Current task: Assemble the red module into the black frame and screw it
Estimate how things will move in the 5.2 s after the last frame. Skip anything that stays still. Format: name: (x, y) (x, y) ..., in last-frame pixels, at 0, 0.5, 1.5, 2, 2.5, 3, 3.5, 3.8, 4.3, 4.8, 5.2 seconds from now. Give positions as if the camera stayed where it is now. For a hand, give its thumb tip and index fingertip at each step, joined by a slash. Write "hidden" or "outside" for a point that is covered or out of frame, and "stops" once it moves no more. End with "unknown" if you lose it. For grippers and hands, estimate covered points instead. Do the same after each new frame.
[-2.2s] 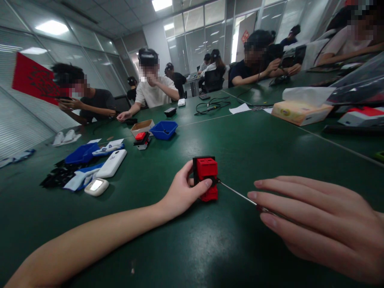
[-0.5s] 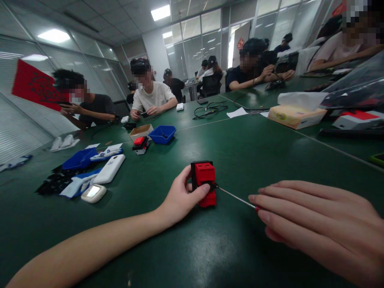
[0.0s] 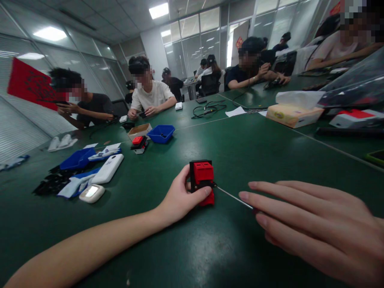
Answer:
screwdriver: (254, 210) (254, 209) (240, 219) (239, 216) (237, 216) (237, 226) (236, 225) (240, 214) (236, 216) (237, 219) (239, 227)
right hand: (270, 231)/(252, 225) (270, 230)/(254, 223) (259, 237)/(243, 235) (265, 239)/(242, 230) (261, 239)/(239, 225) (263, 254)/(243, 238) (256, 248)/(239, 235) (260, 232)/(246, 217) (260, 237)/(241, 226) (264, 243)/(240, 228) (266, 256)/(241, 237)

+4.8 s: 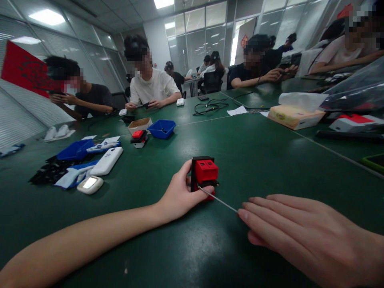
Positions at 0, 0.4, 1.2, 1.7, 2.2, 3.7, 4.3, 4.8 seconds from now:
red module with black frame: (205, 175) (206, 176) (207, 177) (207, 176) (206, 175) (208, 177) (201, 178) (146, 157)
screwdriver: (238, 213) (240, 221) (245, 214) (242, 217) (240, 216) (230, 214) (211, 218) (215, 211)
left hand: (217, 189)/(208, 166) (218, 191)/(210, 167) (218, 194)/(210, 168) (217, 193)/(211, 168) (217, 191)/(210, 167) (220, 196)/(211, 168) (214, 186)/(206, 166) (147, 165)/(147, 146)
right hand: (264, 235)/(240, 221) (266, 248)/(241, 230) (267, 233)/(247, 221) (277, 244)/(248, 229) (266, 239)/(243, 226) (244, 234)/(227, 229) (231, 229)/(213, 226) (229, 220)/(216, 218)

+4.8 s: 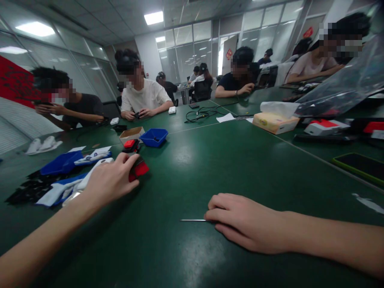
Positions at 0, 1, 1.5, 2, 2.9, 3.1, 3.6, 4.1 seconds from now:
red module with black frame: (137, 169) (113, 181) stops
screwdriver: (207, 220) (216, 221) (217, 219) (215, 216) (232, 194) (233, 198) (234, 220) (209, 190)
black rectangular frame: (133, 148) (133, 148) (135, 146) (133, 123) (205, 201) (205, 202) (204, 213) (206, 215)
left hand: (139, 177)/(139, 157) (129, 145)/(117, 137) (140, 147)/(134, 145) (144, 130)/(132, 125) (199, 174)/(206, 179) (200, 196)/(201, 188) (197, 207)/(199, 200) (195, 206)/(199, 206)
right hand: (220, 228)/(208, 227) (222, 228)/(212, 228) (223, 227)/(213, 227) (223, 222)/(213, 222) (219, 197)/(210, 190) (217, 200)/(208, 191) (220, 217)/(215, 212) (216, 202)/(207, 196)

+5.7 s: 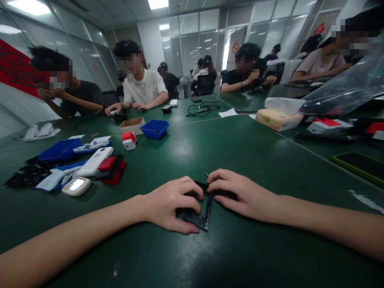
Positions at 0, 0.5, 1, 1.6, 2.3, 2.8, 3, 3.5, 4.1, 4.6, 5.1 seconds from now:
black rectangular frame: (199, 206) (199, 189) (202, 175) (201, 172) (200, 174) (201, 174) (199, 174) (200, 176) (201, 178) (204, 178) (205, 181)
left hand: (197, 232)/(199, 216) (195, 202)/(189, 196) (189, 174)/(185, 187) (190, 176)/(189, 173) (190, 177)/(189, 169) (192, 185)/(193, 167) (192, 183)/(193, 168) (192, 185)/(193, 169) (189, 178)/(195, 169) (196, 196)/(193, 164) (197, 199)/(193, 173)
right hand: (217, 197)/(208, 194) (215, 188)/(215, 186) (221, 171)/(212, 164) (219, 174)/(212, 168) (216, 172)/(209, 174) (217, 173)/(209, 167) (215, 184)/(207, 167) (215, 174)/(206, 170) (214, 180)/(206, 179) (218, 173)/(211, 181) (219, 175)/(210, 183)

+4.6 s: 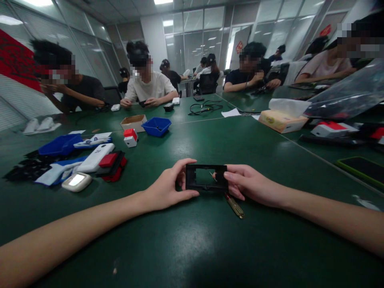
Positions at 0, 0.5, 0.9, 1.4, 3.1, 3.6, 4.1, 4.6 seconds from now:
black rectangular frame: (206, 178) (208, 181) (205, 172) (201, 183) (203, 185) stops
red and white module: (131, 138) (131, 138) (131, 138) (131, 138) (133, 137) (133, 122) (185, 186) (184, 188)
left hand: (199, 196)/(195, 163) (200, 199)/(196, 173) (195, 184)/(194, 157) (192, 174)/(196, 166) (140, 140)/(137, 126) (143, 129)/(138, 113) (186, 207)/(191, 169) (185, 210)/(187, 167)
right hand: (222, 174)/(213, 181) (224, 175)/(213, 183) (219, 178)/(207, 165) (217, 199)/(204, 177) (219, 202)/(212, 204) stops

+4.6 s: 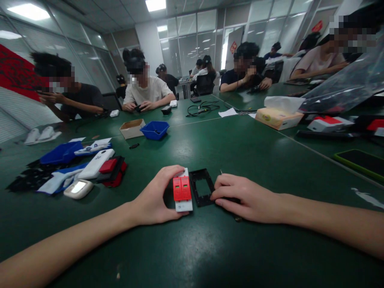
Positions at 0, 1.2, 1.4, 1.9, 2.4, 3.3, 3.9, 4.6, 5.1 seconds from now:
right hand: (219, 202)/(212, 205) (218, 203)/(214, 207) (219, 203)/(214, 207) (220, 191)/(208, 179) (220, 189)/(209, 181) (219, 184)/(211, 185) (220, 186)/(211, 182) (219, 189)/(213, 191) (218, 189)/(212, 190)

